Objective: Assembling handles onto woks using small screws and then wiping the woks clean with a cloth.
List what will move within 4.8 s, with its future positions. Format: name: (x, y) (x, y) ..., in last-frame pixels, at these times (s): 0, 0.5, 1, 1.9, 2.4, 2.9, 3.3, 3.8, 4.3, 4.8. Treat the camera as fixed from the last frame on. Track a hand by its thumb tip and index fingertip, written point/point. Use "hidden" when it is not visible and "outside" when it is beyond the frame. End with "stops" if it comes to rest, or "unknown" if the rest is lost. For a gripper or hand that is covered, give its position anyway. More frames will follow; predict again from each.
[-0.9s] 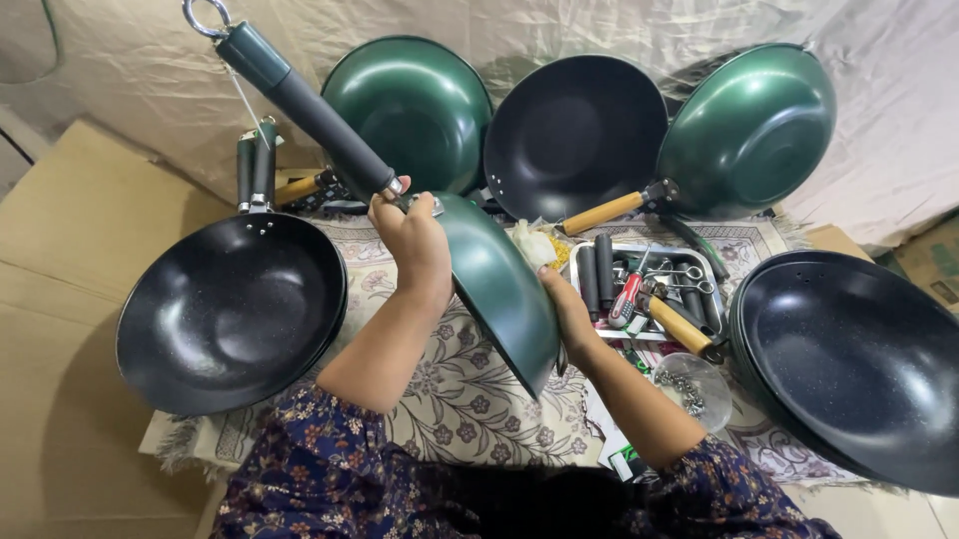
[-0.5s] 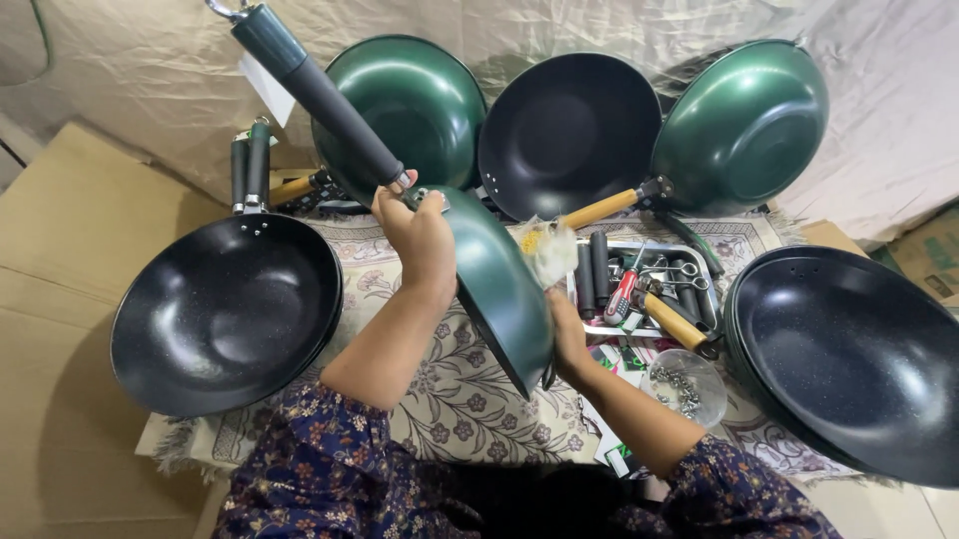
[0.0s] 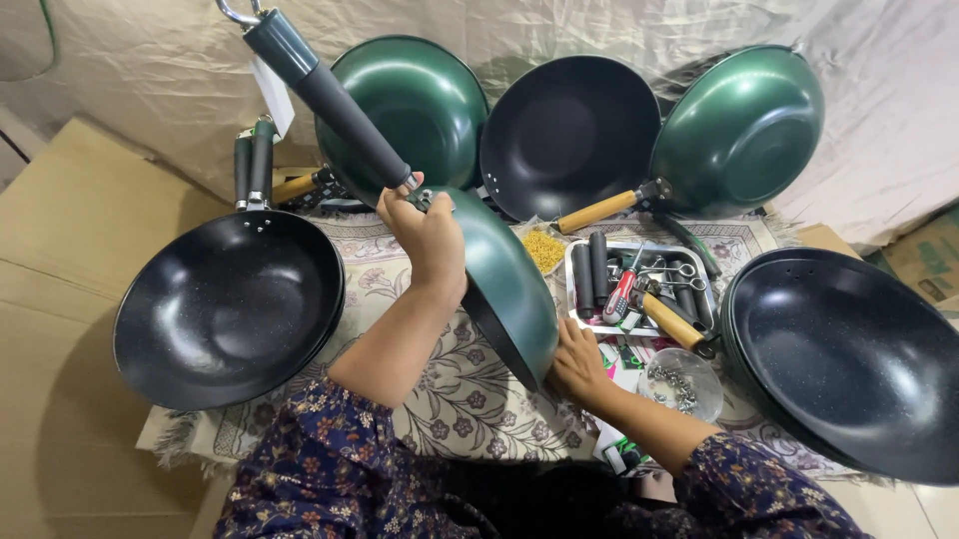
green wok with black interior and grey handle: (494, 287) (498, 287) (500, 275) (485, 262) (476, 254) (484, 256) (473, 247) (354, 232) (213, 276) (196, 316)
off-white wiping cloth: (557, 383) (559, 354) stops
left hand: (445, 203)/(424, 180) (442, 202)/(419, 183) (447, 188)/(437, 192) (391, 241)/(390, 227) (393, 247)/(386, 256) (401, 255)/(395, 265) (377, 245)/(368, 251) (242, 246)/(213, 244) (76, 270)/(46, 276) (72, 302)/(46, 305)
right hand: (538, 354)/(544, 348) (572, 287)/(562, 259) (574, 307)/(561, 245) (574, 258)/(571, 217) (568, 259)/(565, 260) (577, 255)/(575, 270) (578, 250)/(602, 219) (482, 226)/(490, 189) (345, 257)/(347, 213) (306, 301)/(307, 267)

